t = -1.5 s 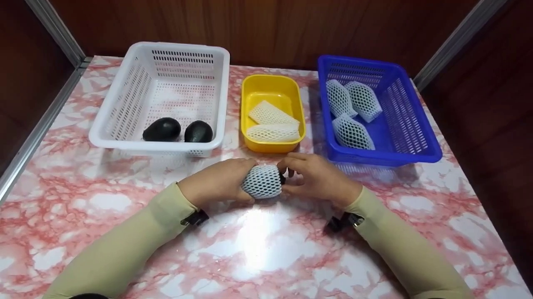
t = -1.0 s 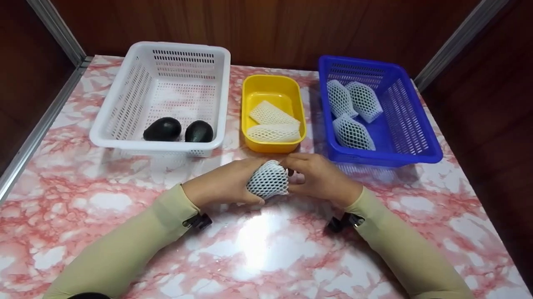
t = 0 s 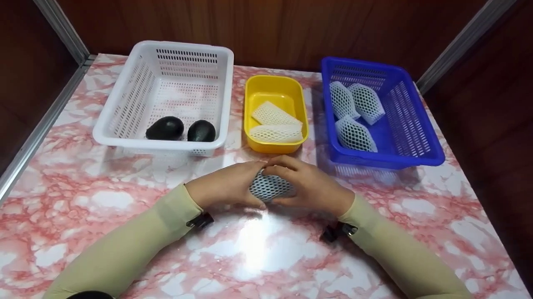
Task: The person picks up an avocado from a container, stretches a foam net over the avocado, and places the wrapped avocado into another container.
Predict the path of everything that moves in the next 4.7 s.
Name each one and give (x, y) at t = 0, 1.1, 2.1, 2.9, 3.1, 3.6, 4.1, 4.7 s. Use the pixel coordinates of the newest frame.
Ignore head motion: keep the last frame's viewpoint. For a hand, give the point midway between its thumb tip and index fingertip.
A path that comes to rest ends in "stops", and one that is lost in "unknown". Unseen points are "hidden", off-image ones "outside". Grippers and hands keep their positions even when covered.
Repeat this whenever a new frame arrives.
dark avocado: (269, 184) (277, 179) (304, 141) (280, 178) (276, 184) (277, 187) (276, 188) (344, 115)
white foam net: (269, 184) (274, 179) (303, 139) (277, 178) (272, 184) (273, 187) (273, 188) (340, 114)
left hand: (274, 185) (249, 191) stops
right hand: (271, 186) (280, 175) (310, 132) (286, 176) (280, 184) (277, 187) (277, 187) (347, 114)

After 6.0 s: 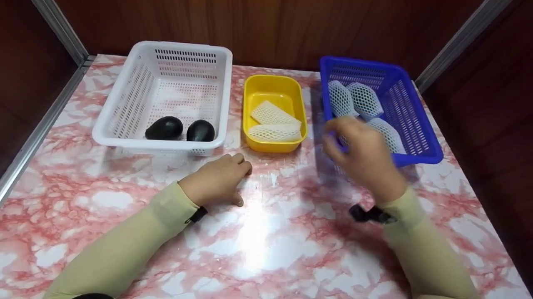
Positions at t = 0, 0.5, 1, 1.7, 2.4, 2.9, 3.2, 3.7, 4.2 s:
dark avocado: (164, 129) (164, 129) (164, 129) (164, 129) (171, 128) (168, 127) (168, 127) (167, 122) (172, 107)
left hand: (249, 187) (250, 187) (249, 188) (263, 172) (186, 110) (175, 128) (175, 132) (173, 127) (177, 112)
right hand: (329, 131) (298, 181) (299, 186) stops

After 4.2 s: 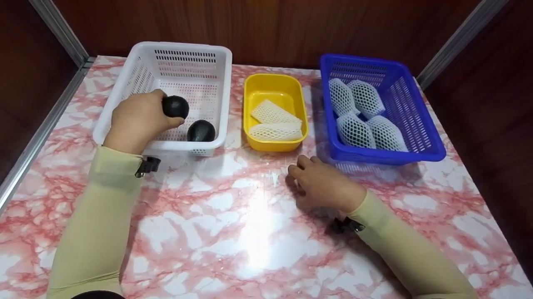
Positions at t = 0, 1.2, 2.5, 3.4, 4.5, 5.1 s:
dark avocado: (172, 107) (268, 165) (283, 184) stops
white foam net: (275, 131) (275, 131) (275, 131) (287, 130) (288, 124) (251, 177)
left hand: (177, 112) (275, 164) (289, 183) (287, 125) (282, 119) (242, 171)
right hand: (300, 187) (300, 185) (302, 183) (301, 184) (298, 181) (287, 186)

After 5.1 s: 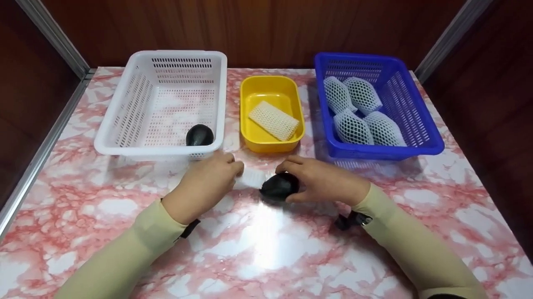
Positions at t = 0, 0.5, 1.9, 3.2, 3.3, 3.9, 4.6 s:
dark avocado: (280, 186) (283, 184) (287, 184) (285, 182) (284, 179) (268, 178) (268, 176)
left hand: (240, 173) (252, 181) (253, 180) (255, 177) (256, 179) (260, 181) (268, 170)
right hand: (285, 186) (291, 183) (295, 183) (293, 182) (291, 180) (274, 177) (273, 174)

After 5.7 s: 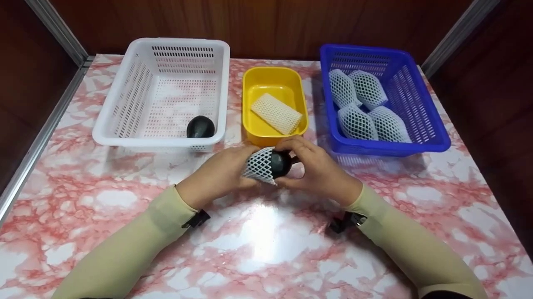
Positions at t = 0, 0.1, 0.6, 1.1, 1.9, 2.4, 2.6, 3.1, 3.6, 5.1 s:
dark avocado: (272, 164) (271, 165) (269, 169) (270, 162) (267, 166) (266, 164) (265, 160) (268, 169) (279, 165) (313, 129)
white foam net: (260, 165) (260, 166) (263, 170) (266, 162) (270, 165) (273, 162) (272, 160) (268, 169) (277, 165) (312, 128)
left hand: (267, 167) (268, 167) (276, 170) (269, 167) (276, 164) (275, 163) (274, 160) (281, 172) (272, 174) (265, 188)
right hand: (281, 163) (281, 163) (278, 166) (288, 158) (287, 162) (294, 159) (291, 155) (267, 183) (278, 168) (320, 112)

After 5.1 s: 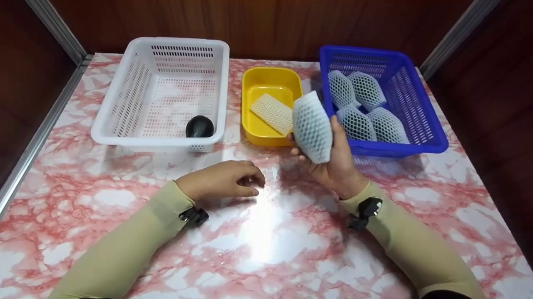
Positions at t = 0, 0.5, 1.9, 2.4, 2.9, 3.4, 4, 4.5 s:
dark avocado: (312, 130) (289, 148) (353, 99) (348, 114) (347, 113) (354, 121) stops
white foam net: (311, 128) (286, 148) (351, 98) (346, 112) (345, 112) (354, 120) stops
right hand: (320, 113) (293, 146) (358, 95) (351, 108) (350, 103) (298, 153) (293, 186) (293, 185)

